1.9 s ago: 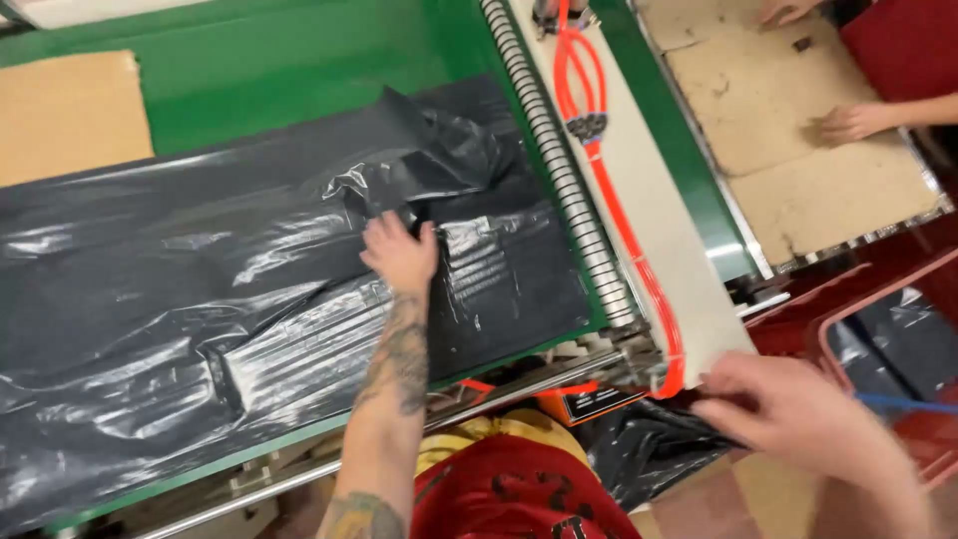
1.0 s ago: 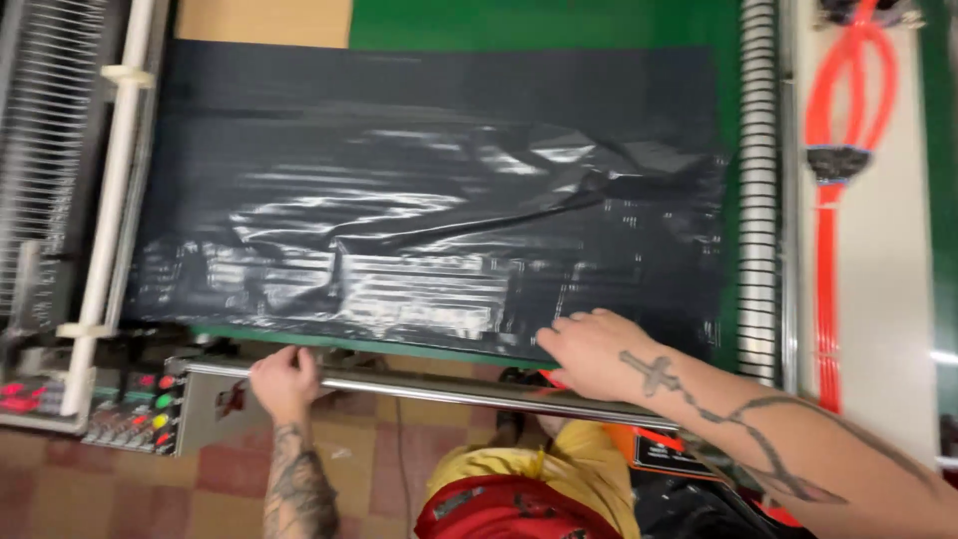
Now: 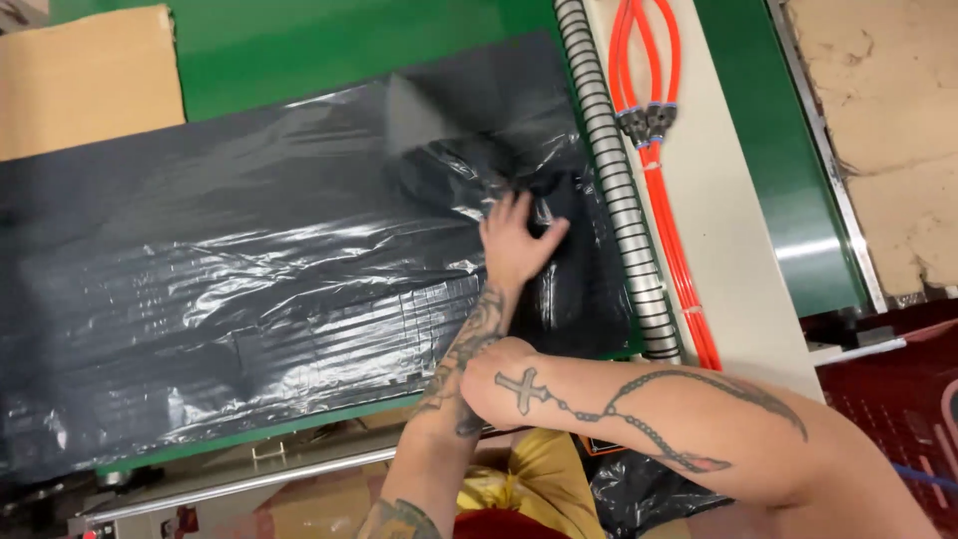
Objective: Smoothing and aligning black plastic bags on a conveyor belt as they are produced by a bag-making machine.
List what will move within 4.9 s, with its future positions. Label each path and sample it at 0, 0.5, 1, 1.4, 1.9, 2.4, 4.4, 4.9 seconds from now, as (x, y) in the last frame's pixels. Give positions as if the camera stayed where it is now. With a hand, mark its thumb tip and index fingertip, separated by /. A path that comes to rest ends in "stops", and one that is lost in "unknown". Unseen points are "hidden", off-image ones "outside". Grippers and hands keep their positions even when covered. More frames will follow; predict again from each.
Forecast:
black plastic bag: (292, 255) (302, 255) (900, 141) stops
black plastic bag: hidden hidden hidden hidden hidden hidden (325, 253) (391, 233)
left hand: (565, 225)/(527, 194) (540, 186)/(522, 142) (225, 462)/(233, 482) (261, 458)/(246, 494) (251, 456)/(246, 493) (252, 454)/(250, 489) (338, 296)/(332, 290) unknown
right hand: (505, 390)/(509, 405) (492, 424)/(508, 424) (476, 404)/(477, 391) (466, 421)/(470, 399) (474, 401)/(472, 383) (477, 372)/(476, 386) (478, 403)/(483, 410) (478, 389)/(475, 403)

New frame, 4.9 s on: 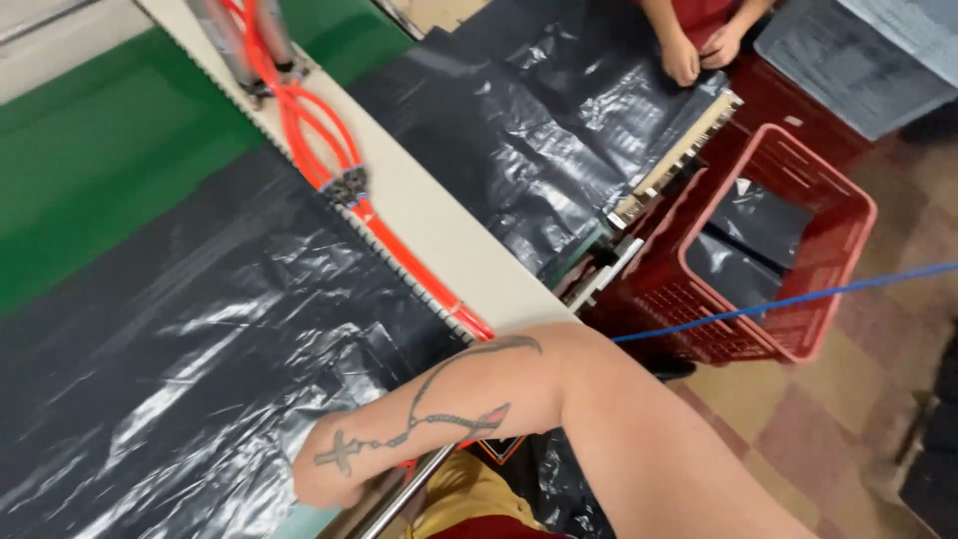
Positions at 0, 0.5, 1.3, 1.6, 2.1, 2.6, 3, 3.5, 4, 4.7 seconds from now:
black plastic bag: hidden hidden hidden hidden hidden outside (77, 463) (106, 465) (106, 465) hidden
right hand: (346, 463)/(349, 477) (336, 473)/(324, 476) (313, 466)/(340, 471) (335, 471)/(357, 468) (338, 463)/(342, 456) (341, 455)/(333, 450) (344, 454)/(342, 452) (360, 444)/(374, 440) (352, 440)/(351, 441) (357, 454)/(368, 455)

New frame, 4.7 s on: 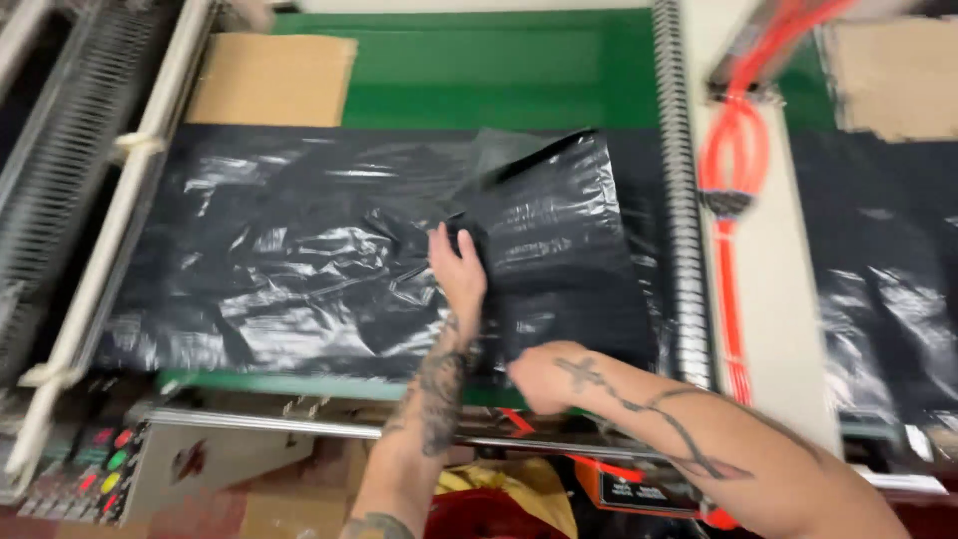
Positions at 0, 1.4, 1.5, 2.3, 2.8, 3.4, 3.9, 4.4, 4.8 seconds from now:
black plastic bag: (382, 255) (505, 263) (505, 263) hidden hidden hidden hidden hidden hidden
black plastic bag: hidden (240, 252) (277, 250) (395, 279) (395, 279) (395, 279) hidden hidden hidden
black plastic bag: hidden hidden hidden hidden hidden (312, 245) (416, 256) (401, 271) (401, 271)
left hand: (464, 235)/(444, 226) (250, 337)/(253, 338) (289, 290)/(283, 286) (348, 351)/(343, 353) (283, 394)/(296, 419) (467, 284)/(453, 262) (492, 306)/(481, 277) (277, 388)/(277, 403) (238, 331)/(244, 336)
right hand: (539, 388)/(542, 396) (531, 388)/(529, 382) (531, 390)/(530, 387) (533, 399)/(550, 400) (538, 384)/(549, 384) (530, 409)/(543, 418) (538, 400)/(548, 413) (534, 392)/(542, 390) (532, 387)/(540, 385)

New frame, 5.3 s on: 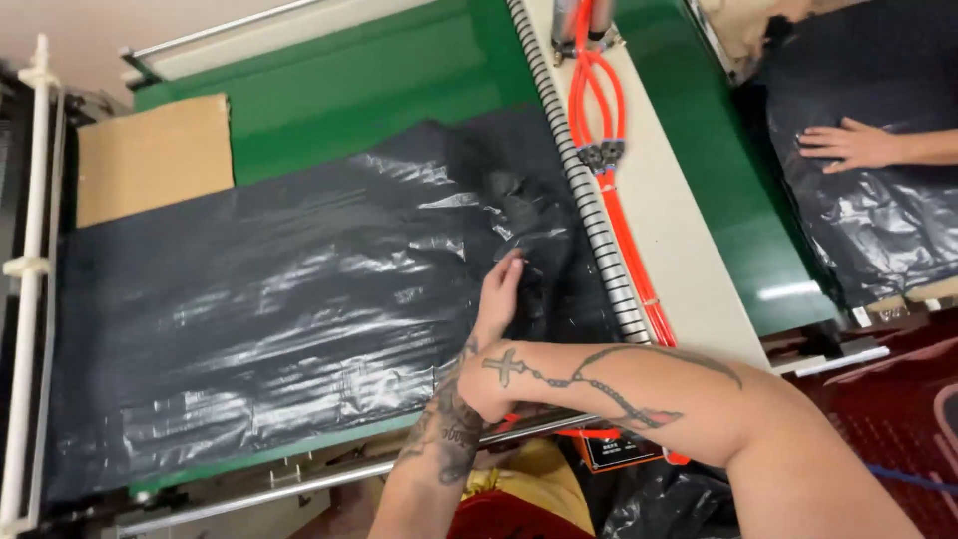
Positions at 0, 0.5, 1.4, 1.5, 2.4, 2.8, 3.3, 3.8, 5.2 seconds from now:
black plastic bag: (307, 307) (410, 234) (410, 234) (410, 234) hidden hidden hidden hidden hidden
black plastic bag: hidden hidden (210, 324) (242, 307) (297, 309) (297, 309) hidden hidden hidden
black plastic bag: hidden hidden hidden hidden hidden (139, 348) (306, 297) (324, 300) hidden
left hand: (511, 262)/(515, 253) (258, 449)/(263, 468) (302, 293)/(280, 284) (381, 294)/(365, 274) (226, 480)/(227, 496) (165, 453)/(166, 454) (475, 267)/(451, 242) (303, 424)/(297, 428) (434, 341)/(435, 315)
right hand: (497, 393)/(505, 389) (480, 384)/(484, 387) (497, 408)/(510, 407) (498, 408)/(512, 411) (492, 366)/(474, 334) (479, 399)/(491, 376) (472, 404)/(486, 406) (493, 399)/(495, 384) (400, 453)/(402, 411)

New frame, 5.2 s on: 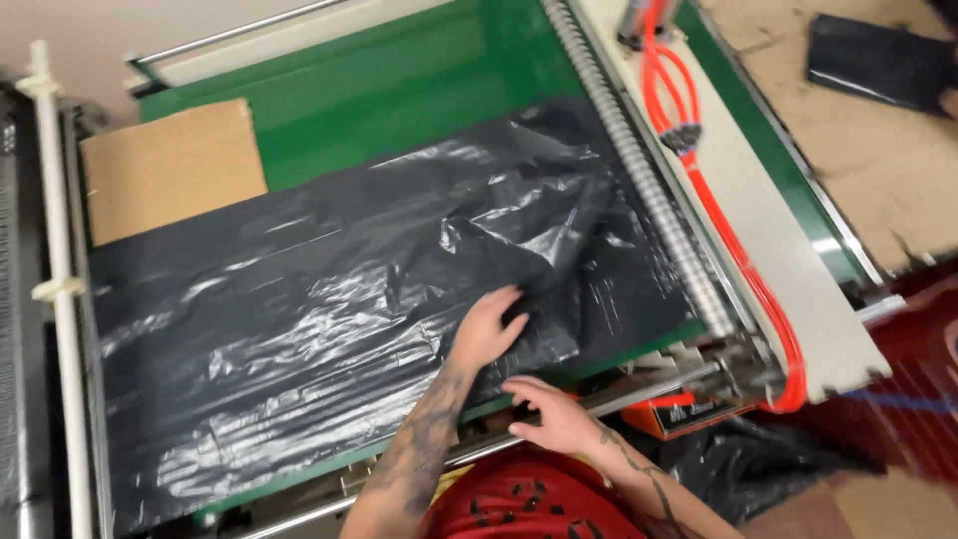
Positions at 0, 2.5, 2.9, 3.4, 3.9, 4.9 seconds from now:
black plastic bag: (359, 314) (628, 242) (628, 242) (628, 242) (628, 242) hidden
black plastic bag: hidden hidden hidden (240, 345) (353, 304) (386, 299)
left hand: (518, 319)/(513, 295) (324, 461)/(322, 480) (333, 474)/(336, 501) (256, 345)/(234, 342) (517, 169)/(533, 175) (334, 462)/(335, 479)
right hand: (509, 424)/(499, 387) (561, 401)/(580, 406) (562, 396)/(587, 407) (566, 399)/(586, 403) (563, 389)/(578, 388) (527, 360)/(538, 325)

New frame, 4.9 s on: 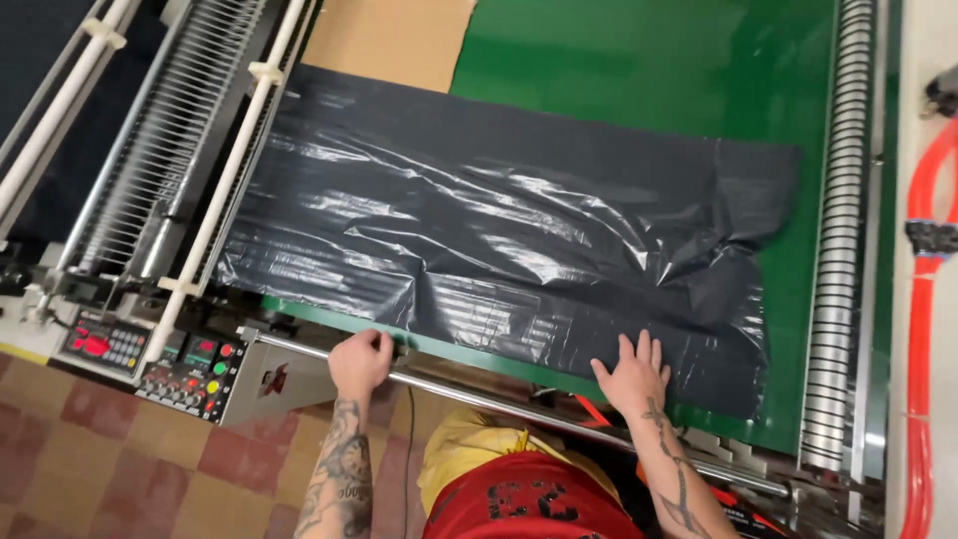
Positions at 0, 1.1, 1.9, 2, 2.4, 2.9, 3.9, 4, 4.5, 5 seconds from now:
black plastic bag: hidden (395, 212) (506, 237) (506, 237) (506, 237) (506, 237) hidden hidden hidden hidden
black plastic bag: hidden hidden hidden hidden hidden (424, 217) (507, 237) (510, 235) (645, 263) hidden
black plastic bag: hidden hidden hidden hidden hidden hidden hidden hidden (373, 203) (492, 230)
left hand: (387, 336)/(379, 350) (362, 235)/(334, 222) (441, 300)/(430, 302) (362, 318)/(356, 340) (348, 329)/(353, 347) (443, 229)/(420, 209) (384, 360)/(380, 371) (376, 364)/(382, 377) (343, 252)/(330, 239) (655, 273)/(656, 250)
right hand: (593, 361)/(622, 338) (597, 374)/(620, 344) (608, 371)/(629, 353) (606, 369)/(629, 351) (600, 375)/(626, 354) (614, 369)/(629, 357) (675, 369)/(712, 359) (715, 361)/(745, 362) (631, 394)/(648, 366) (691, 357)/(750, 373)

